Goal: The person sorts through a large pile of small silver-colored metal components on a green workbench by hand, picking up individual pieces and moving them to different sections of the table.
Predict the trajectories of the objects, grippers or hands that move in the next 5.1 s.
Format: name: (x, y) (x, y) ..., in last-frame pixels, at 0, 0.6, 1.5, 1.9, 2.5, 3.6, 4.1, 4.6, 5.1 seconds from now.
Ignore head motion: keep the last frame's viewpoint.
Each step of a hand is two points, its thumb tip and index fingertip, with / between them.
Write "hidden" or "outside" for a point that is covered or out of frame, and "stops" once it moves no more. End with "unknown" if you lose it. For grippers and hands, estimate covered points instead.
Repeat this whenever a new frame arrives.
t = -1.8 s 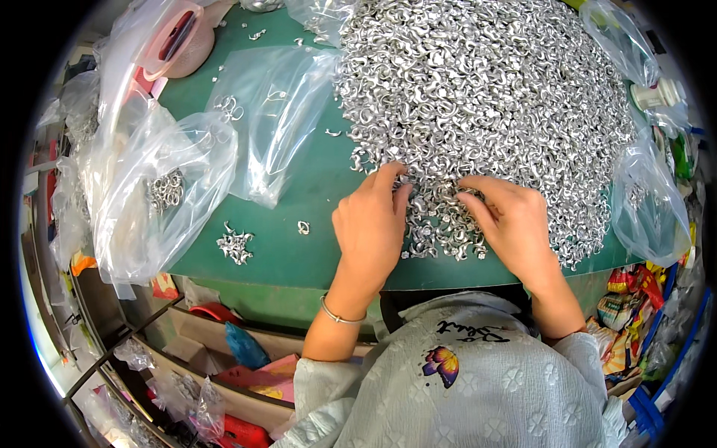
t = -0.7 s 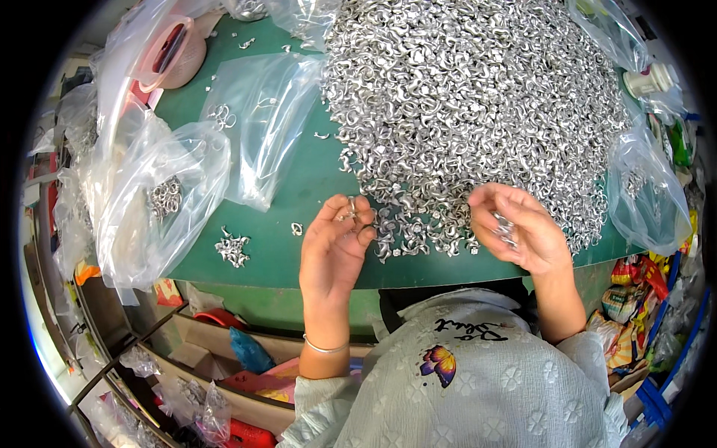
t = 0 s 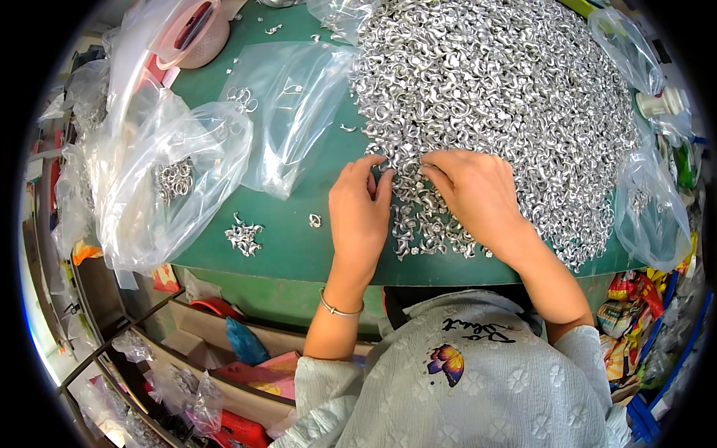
left hand: (385, 171)/(378, 162) (381, 189)/(384, 189) (373, 204)/(371, 191) (381, 215)/(377, 199) (394, 199)/(394, 181) (387, 183)/(383, 171) (420, 210)/(417, 196) (401, 204)/(398, 193) (372, 206)/(368, 201)
right hand: (431, 173)/(434, 168) (409, 164)/(410, 156) (439, 175)/(437, 192) (441, 205)/(440, 195) (446, 202)/(438, 185) (444, 185)/(449, 185) (466, 184)/(455, 192) (451, 212)/(444, 193) (462, 222)/(455, 209)

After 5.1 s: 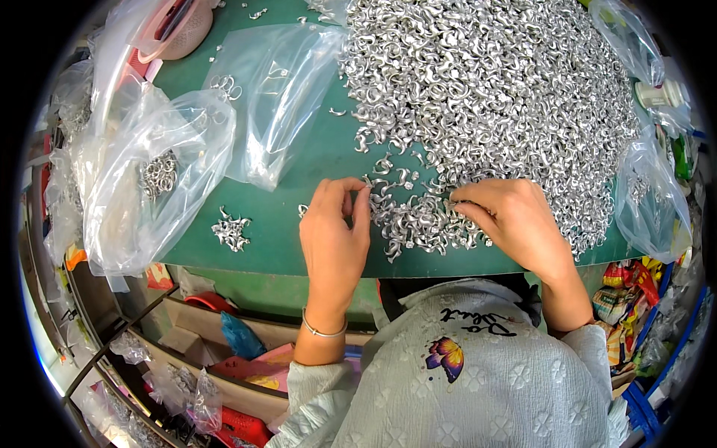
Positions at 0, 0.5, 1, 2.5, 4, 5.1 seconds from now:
left hand: (364, 194)/(360, 190) (403, 210)/(403, 197) (421, 202)/(418, 196) (388, 193)/(396, 182) (425, 188)/(425, 178) (351, 187)/(369, 166)
right hand: (460, 210)/(453, 197) (453, 206)/(448, 194) (454, 203)/(454, 197) (450, 188)/(448, 181) (520, 162)/(517, 175) (450, 186)/(452, 184)

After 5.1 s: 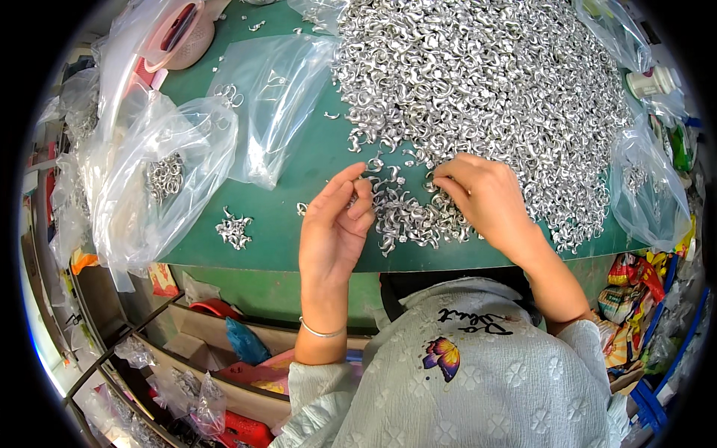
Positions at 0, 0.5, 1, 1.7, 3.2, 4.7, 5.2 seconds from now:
handful of small silver metal pieces: (352, 199) (390, 228) (440, 237) (454, 234) (228, 226) stops
small bunch of silver metal pieces: hidden (493, 185) (445, 236) hidden hidden hidden hidden
left hand: (345, 184)/(362, 165) (373, 203)/(407, 185) (411, 195)/(447, 181) (432, 207)/(461, 203) (222, 230)/(207, 215) (356, 211)/(357, 192) (349, 219)/(348, 199)
right hand: (440, 182)/(442, 179) (499, 140)/(489, 165) (468, 239)/(423, 219) (518, 257)/(484, 203) (463, 224)/(460, 208) (459, 195)/(456, 177) (441, 202)/(441, 195)

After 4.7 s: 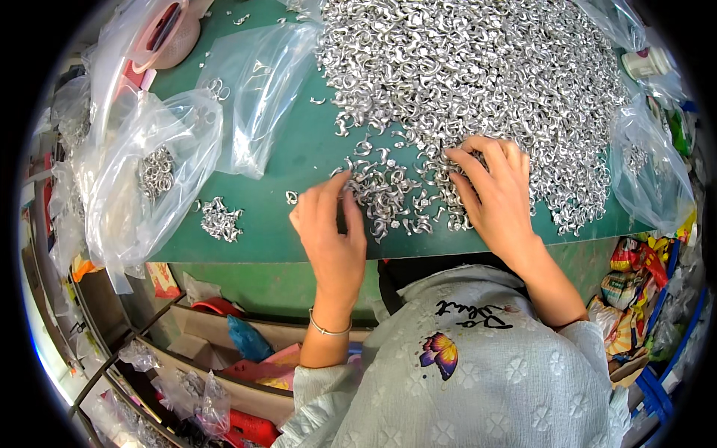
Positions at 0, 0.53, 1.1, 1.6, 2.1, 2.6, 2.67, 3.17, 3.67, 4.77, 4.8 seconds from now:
left hand: (347, 197)/(347, 176) (340, 205)/(338, 184) (352, 190)/(351, 174) (350, 168)/(348, 149) (368, 161)/(362, 142) (365, 163)/(360, 148) (362, 164)/(358, 147) (365, 171)/(356, 150) (347, 166)/(344, 156) (359, 197)/(348, 186) (339, 197)/(327, 189)
right hand: (454, 176)/(450, 158) (435, 184)/(435, 177) (406, 153)/(404, 146) (395, 151)/(385, 142) (413, 141)/(414, 138) (394, 141)/(389, 132) (390, 144)/(386, 135) (406, 127)/(401, 143) (399, 154)/(393, 146) (384, 188)/(378, 177) (388, 185)/(381, 174)

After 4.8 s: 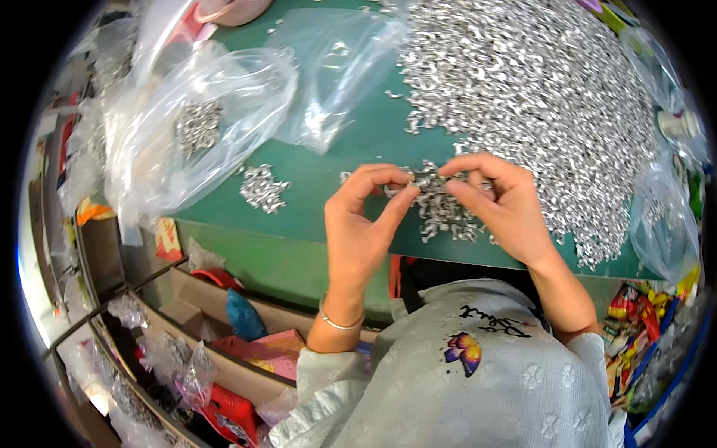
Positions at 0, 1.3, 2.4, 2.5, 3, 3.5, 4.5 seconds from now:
handful of small silver metal pieces: hidden hidden hidden hidden (377, 220) (374, 209) (368, 195)
left hand: (401, 191)/(392, 180) (399, 179)/(405, 166) (389, 201)/(422, 189) (403, 199)/(441, 198) (396, 201)/(395, 199) (397, 200)/(398, 199) (392, 191)/(392, 192)
right hand: (451, 189)/(446, 178) (474, 146)/(470, 156) (416, 221)/(415, 226) (409, 259)/(404, 251) (434, 185)/(429, 177) (456, 184)/(447, 172) (459, 182)/(450, 166)

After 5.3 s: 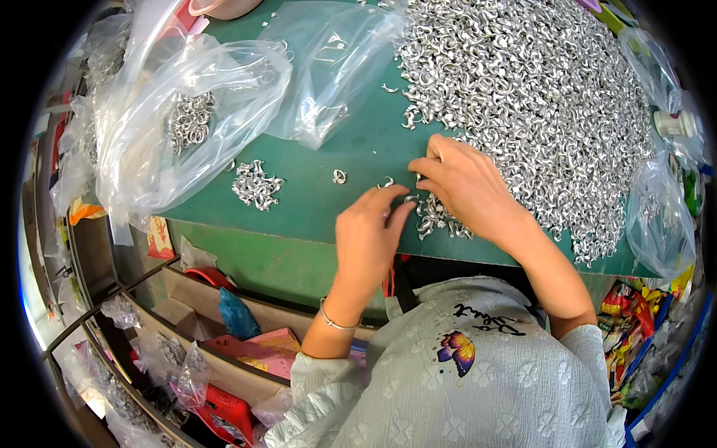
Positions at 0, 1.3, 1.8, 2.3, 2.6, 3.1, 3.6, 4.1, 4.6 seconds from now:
handful of small silver metal pieces: hidden (392, 243) (375, 229) (392, 215) (383, 214) (375, 225) (375, 222) stops
left hand: (401, 201)/(397, 192) (374, 200)/(408, 192) (399, 206)/(402, 199) (412, 207)/(412, 200) (391, 203)/(401, 200) (401, 207)/(411, 207) (421, 214)/(422, 204) (375, 192)/(387, 206) (392, 202)/(408, 196)
right hand: (431, 181)/(431, 173) (390, 223)/(387, 216) (445, 199)/(433, 190) (466, 182)/(457, 168) (465, 187)/(451, 180) (448, 198)/(450, 189) (461, 191)/(453, 183) (458, 185)/(455, 183) (444, 210)/(446, 201)

